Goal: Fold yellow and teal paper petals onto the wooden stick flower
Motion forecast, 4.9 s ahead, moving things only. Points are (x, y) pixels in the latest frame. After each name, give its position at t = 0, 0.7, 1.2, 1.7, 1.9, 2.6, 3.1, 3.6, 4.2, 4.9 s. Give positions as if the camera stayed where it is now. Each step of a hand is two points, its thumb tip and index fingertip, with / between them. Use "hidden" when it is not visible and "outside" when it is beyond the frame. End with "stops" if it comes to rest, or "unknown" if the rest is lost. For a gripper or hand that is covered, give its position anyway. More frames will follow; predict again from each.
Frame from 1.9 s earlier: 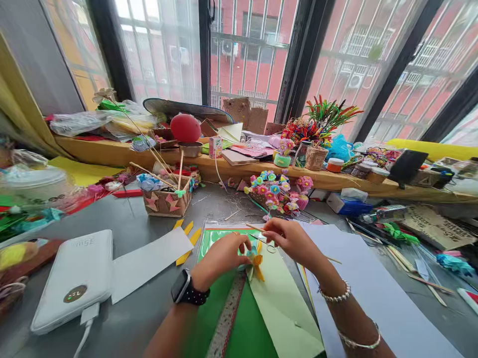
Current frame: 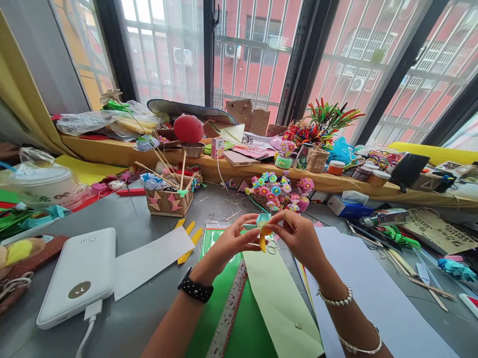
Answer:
yellow and teal folded paper flower: (263, 229) (258, 222) (256, 223) (260, 224) (260, 225) (258, 225) (256, 225) (258, 226) (256, 225) (254, 225)
thin wooden stick: (282, 214) (287, 207) (280, 221) (295, 234) (294, 234) (296, 233) (293, 235) (291, 239) (290, 237) (289, 234)
left hand: (262, 229)/(261, 218) (259, 228)/(253, 216) (256, 222)/(254, 217) (261, 226)/(254, 214) (261, 226)/(257, 219) (259, 225)/(259, 225) (257, 224)/(256, 228) (260, 229)/(262, 234) (257, 226)/(258, 230) (257, 225)/(258, 228)
right hand: (268, 225)/(270, 228) (281, 211)/(271, 205) (275, 216)/(272, 217) (266, 225)/(263, 223) (265, 225)/(262, 220) (265, 226)/(263, 229) (262, 228)/(260, 230) (264, 228)/(265, 233) (263, 225)/(263, 231) (263, 226)/(258, 228)

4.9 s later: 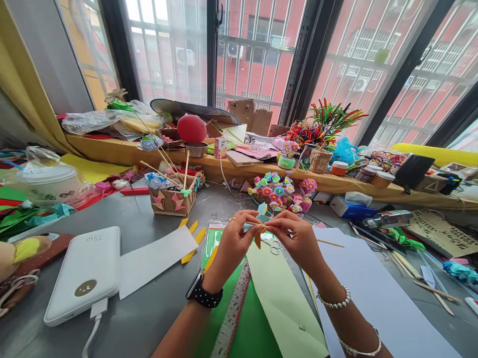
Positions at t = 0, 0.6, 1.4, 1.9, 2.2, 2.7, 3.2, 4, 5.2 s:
thin wooden stick: (294, 235) (296, 237) (292, 238) (295, 238) (292, 235) (291, 233) (279, 230) (285, 225) (288, 229)
left hand: (261, 225)/(262, 228) (262, 225)/(258, 230) (262, 226)/(260, 232) (262, 226)/(261, 230) (263, 227)/(259, 212) (267, 233)/(263, 218) (268, 230)/(263, 217) (271, 235)/(261, 234) (269, 235)/(261, 208)

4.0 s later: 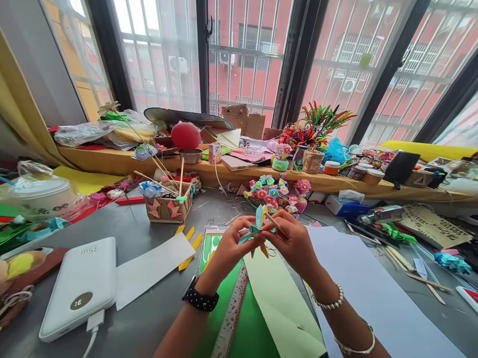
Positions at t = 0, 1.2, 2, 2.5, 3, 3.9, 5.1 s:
thin wooden stick: (278, 227) (280, 230) (285, 231) (285, 233) (287, 228) (297, 224) (299, 230)
left hand: (265, 238)/(256, 237) (262, 237)/(254, 211) (265, 246)/(263, 230) (266, 244)/(256, 213) (264, 238)/(250, 224) (249, 232)/(251, 223) (245, 237)/(247, 232)
right hand: (262, 231)/(262, 233) (264, 235)/(264, 233) (263, 236)/(263, 242) (263, 238)/(262, 241) (265, 229)/(267, 238) (274, 226)/(271, 219) (268, 233)/(268, 228)

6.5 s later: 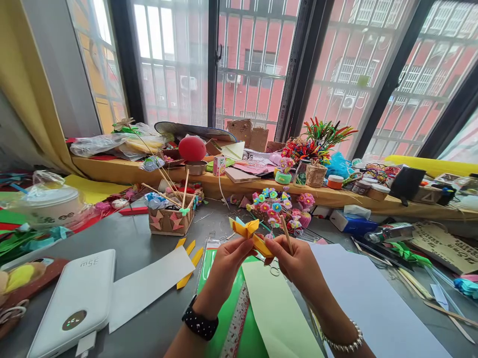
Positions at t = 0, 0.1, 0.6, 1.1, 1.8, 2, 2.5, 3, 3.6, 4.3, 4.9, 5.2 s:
yellow and teal folded paper flower: (252, 237) (252, 237) (247, 231) (245, 230) (259, 229) (257, 249) (261, 254) (262, 259) (263, 262) (264, 265) (263, 272) (265, 276)
thin wooden stick: (289, 244) (289, 244) (285, 248) (278, 251) (284, 244) (279, 248) (290, 244) (289, 242) (288, 246) (292, 249) (296, 253) (304, 255)
left hand: (255, 240)/(262, 238) (254, 239)/(261, 238) (248, 233)/(256, 241) (248, 234)/(250, 239) (254, 242)/(251, 234) (255, 253)/(264, 238) (263, 252)/(258, 241) (267, 251)/(257, 246) (268, 256)/(260, 254) (269, 259)/(263, 249) (271, 270)/(263, 261) (265, 266)/(258, 255)
right hand: (266, 239)/(266, 254) (266, 239)/(266, 254) (260, 247)/(261, 253) (256, 254)/(257, 254) (272, 242)/(268, 247) (267, 249)/(268, 260) (263, 247)/(266, 247) (262, 247)/(267, 243) (266, 253)/(270, 252) (265, 255)/(273, 254) (263, 266)/(273, 267) (267, 263)/(269, 260)

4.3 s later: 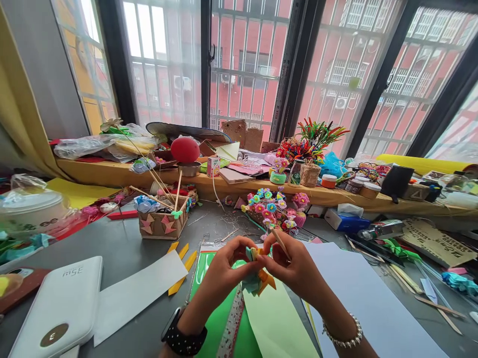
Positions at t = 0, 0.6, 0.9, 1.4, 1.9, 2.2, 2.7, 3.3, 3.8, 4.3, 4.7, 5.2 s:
yellow and teal folded paper flower: (257, 268) (255, 276) (258, 280) (256, 278) (259, 280) (258, 274) (252, 260) (250, 260) (248, 272) (255, 282) (258, 280) (257, 277)
thin wooden stick: (285, 251) (289, 255) (296, 257) (294, 259) (290, 251) (291, 249) (288, 248) (288, 266) (288, 267) (290, 264) (293, 266) (288, 256)
left hand: (263, 261)/(256, 252) (263, 273)/(256, 264) (257, 270)/(251, 258) (256, 271)/(250, 258) (264, 274)/(255, 262) (264, 266)/(255, 258) (257, 255)/(259, 247) (251, 260)/(254, 253) (254, 268)/(254, 262) (261, 264)/(256, 258) (260, 260)/(255, 258) (260, 259)/(254, 255)
right hand: (258, 257)/(266, 256) (256, 269)/(266, 270) (259, 266)/(262, 263) (257, 264)/(258, 266) (257, 263)/(269, 267) (262, 258)/(269, 263) (262, 256)/(265, 256) (260, 264)/(264, 268) (261, 265)/(263, 269) (258, 259)/(264, 261) stops

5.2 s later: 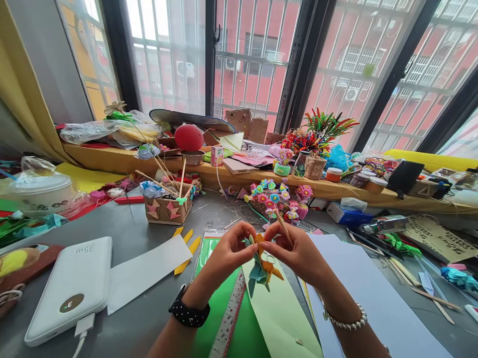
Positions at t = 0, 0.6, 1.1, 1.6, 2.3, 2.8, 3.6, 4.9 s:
left hand: (263, 244)/(256, 241) (258, 242)/(253, 240) (257, 246)/(255, 242) (257, 246)/(255, 243) (253, 242)/(251, 242) (254, 242)/(249, 242) stops

